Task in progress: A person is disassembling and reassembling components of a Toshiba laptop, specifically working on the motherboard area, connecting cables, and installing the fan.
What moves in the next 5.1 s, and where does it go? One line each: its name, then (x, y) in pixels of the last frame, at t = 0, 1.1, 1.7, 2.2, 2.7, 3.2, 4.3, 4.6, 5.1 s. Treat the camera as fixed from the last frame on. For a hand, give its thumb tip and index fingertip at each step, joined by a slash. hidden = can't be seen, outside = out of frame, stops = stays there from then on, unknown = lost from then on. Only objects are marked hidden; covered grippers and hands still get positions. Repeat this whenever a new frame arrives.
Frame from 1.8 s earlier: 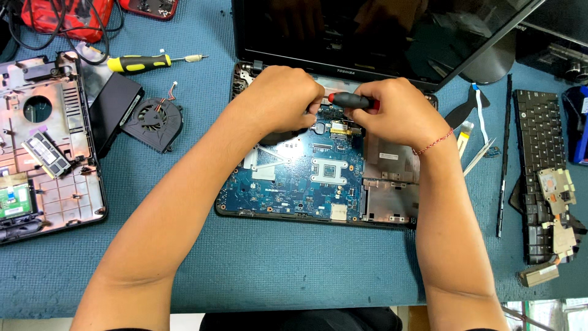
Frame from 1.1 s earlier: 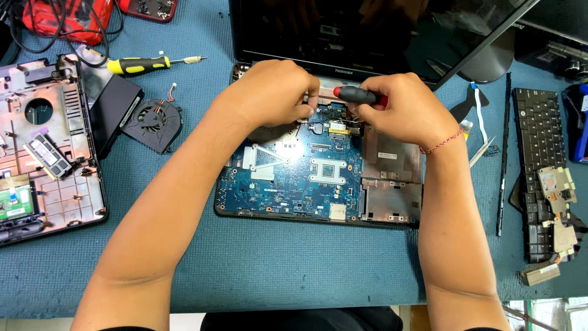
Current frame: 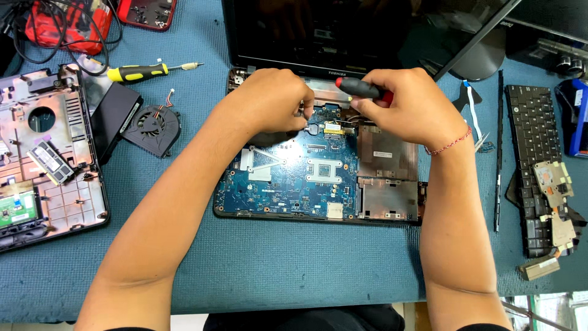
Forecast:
red and black screwdriver: (371, 91) (530, 107) (480, 134) (447, 116) (441, 128) (435, 129) stops
small circuit board with white ribbon cable: (474, 116) (474, 116) (474, 116) (474, 116) (474, 116) (474, 116) (474, 116) (493, 122) (561, 108)
left hand: (304, 120)/(302, 116) (232, 115)/(230, 99) (210, 113)/(211, 96) (208, 109)/(207, 94) (209, 110)/(207, 96) (211, 112)/(212, 97) (197, 109)/(196, 98) (194, 110)/(193, 97) (205, 110)/(204, 93)
right hand: (360, 107)/(357, 98) (538, 105)/(543, 86) (497, 117)/(521, 94) (443, 117)/(464, 95) (434, 134)/(451, 111) (466, 121)/(472, 113) (491, 161)/(504, 143) (491, 157)/(497, 146) (577, 135)/(563, 138)

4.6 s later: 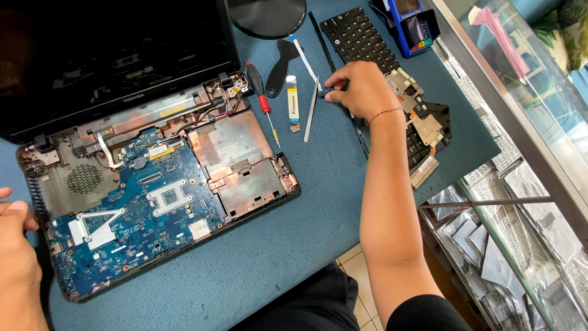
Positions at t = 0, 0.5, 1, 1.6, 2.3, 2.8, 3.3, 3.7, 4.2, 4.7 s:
small circuit board with white ribbon cable: (309, 67) (347, 28) (270, 45) (174, 166) (120, 217) (186, 205) (247, 196) (249, 185) stops
left hand: (18, 206)/(12, 192) (19, 202)/(6, 187) (24, 199)/(14, 187) (10, 202)/outside (99, 218)/(97, 218) (145, 214)/(150, 214) (213, 210)/(216, 212) (213, 201)/(216, 204) (215, 205)/(217, 207) (210, 202)/(212, 204)
right hand: (325, 99)/(325, 87) (373, 44)/(366, 53) (325, 52)/(314, 53) (222, 146)/(219, 137) (183, 202)/(168, 185) (237, 186)/(218, 168) (282, 186)/(273, 167) (280, 178)/(272, 159) (286, 177)/(283, 160) (328, 94)/(327, 99)

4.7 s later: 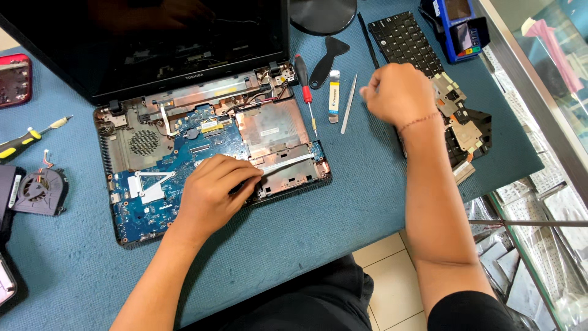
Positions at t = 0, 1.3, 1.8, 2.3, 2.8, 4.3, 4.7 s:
red and black screwdriver: (306, 92) (304, 79) (290, 102) (278, 106) (258, 131) (307, 145) (301, 148)
small circuit board with white ribbon cable: (290, 162) (286, 165) (277, 167) (268, 170) (268, 170) (282, 167) (283, 169)
left hand: (254, 175)/(256, 176) (255, 178)/(256, 175) (254, 173)/(254, 167) (226, 159)/(228, 157) (217, 156)/(211, 141) (251, 174)/(254, 173) (250, 174)/(254, 175)
right hand: (371, 91)/(370, 96) (293, 95)/(297, 101) (284, 97)/(280, 97) (280, 98)/(277, 96) (254, 131)/(258, 125) (320, 171)/(308, 147) (318, 171)/(311, 152)

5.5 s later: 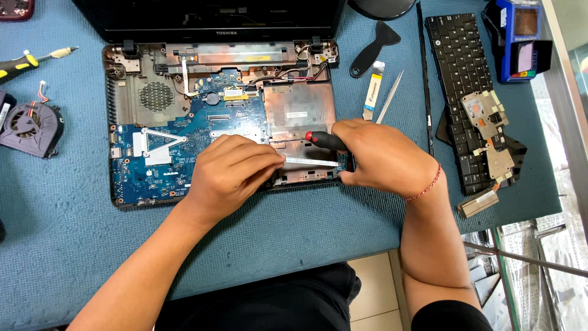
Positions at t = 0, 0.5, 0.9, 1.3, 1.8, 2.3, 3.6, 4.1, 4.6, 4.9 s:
red and black screwdriver: (334, 143) (338, 134) (338, 139) (354, 129) (361, 118) (350, 124) (345, 130) (347, 124) (353, 127) (350, 130)
small circuit board with white ribbon cable: (312, 162) (311, 153) (312, 152) (308, 142) (310, 150) (308, 146) (304, 149) (308, 143) (309, 143) (313, 147)
left hand: (277, 157)/(280, 160) (277, 156)/(279, 157) (276, 156)/(279, 152) (274, 155)/(278, 151) (271, 153)/(274, 151) (270, 153)/(272, 149) (266, 154)/(269, 153) (268, 151)/(271, 150) (267, 153)/(270, 152) (288, 155)/(287, 151)
right hand: (347, 176)/(339, 147) (349, 164)/(343, 137) (355, 162)/(350, 140) (358, 147)/(357, 139) (350, 141)/(350, 134) (346, 151)/(347, 135) (345, 166)/(349, 141) (349, 153)/(342, 125) (349, 163)/(351, 140) (352, 164)/(349, 140)

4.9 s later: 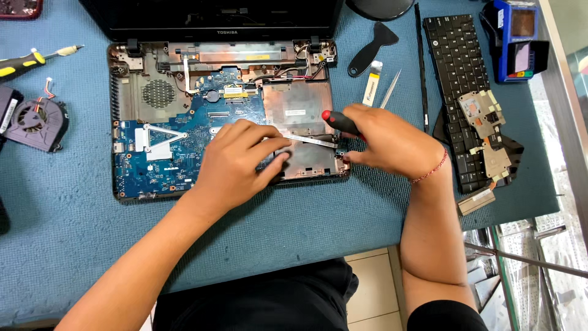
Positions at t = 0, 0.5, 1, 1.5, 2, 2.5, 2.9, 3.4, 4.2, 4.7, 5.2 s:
red and black screwdriver: (347, 126) (392, 82) (390, 75) (387, 75) (384, 76) (387, 72) (393, 67) (386, 71) (376, 96) (349, 111) (354, 108)
small circuit board with white ribbon cable: (311, 141) (342, 150) (354, 154) (347, 153) (342, 152) (344, 150) (348, 147) (344, 148) (343, 148) (342, 147) (347, 147)
left hand: (285, 149)/(285, 145) (341, 157)/(351, 106) (343, 156)/(344, 145) (341, 157)/(350, 132) (338, 154)/(339, 145) (340, 154)/(339, 144) (340, 155)/(336, 142) (342, 154)/(337, 140) (329, 152)/(338, 135) (323, 148)/(327, 144) (331, 158)/(336, 153)
right hand: (349, 159)/(346, 135) (359, 104)/(380, 97) (369, 90)/(386, 88) (366, 90)/(382, 89) (363, 92)/(381, 92) (369, 86)/(386, 84) (383, 78)/(398, 79) (376, 83)/(390, 79) (374, 102)/(380, 104) (336, 140)/(355, 126) (344, 135)/(358, 121)

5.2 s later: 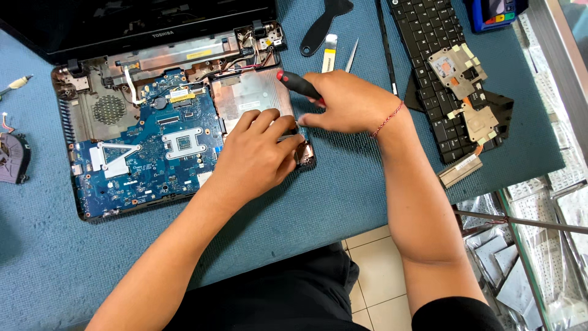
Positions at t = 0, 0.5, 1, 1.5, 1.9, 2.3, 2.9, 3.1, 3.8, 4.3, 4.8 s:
red and black screwdriver: (308, 90) (316, 43) (320, 48) (304, 57) (280, 65) (292, 53) (290, 56) (288, 54) (328, 32) (337, 104) (326, 113)
small circuit board with white ribbon cable: (294, 134) (294, 134) (283, 140) (232, 146) (232, 146) (232, 146) (232, 146) (232, 146) (232, 146) (288, 139) (291, 138)
left hand: (291, 148)/(296, 141) (297, 155)/(300, 138) (297, 160)/(301, 141) (254, 109)/(244, 82) (235, 100)/(233, 101) (231, 98)/(226, 103) (233, 99)/(217, 96) (229, 96)/(212, 93) (269, 132)/(242, 82) (307, 158)/(298, 131) (304, 157)/(298, 133)
right hand: (302, 121)/(316, 104) (315, 57)/(315, 60) (308, 37)/(326, 30) (309, 51)/(309, 26) (282, 61)/(290, 44) (297, 45)/(310, 28) (297, 47)/(307, 28) (296, 46)/(306, 29) (331, 20)/(328, 6) (340, 106)/(345, 75) (320, 120)/(330, 92)

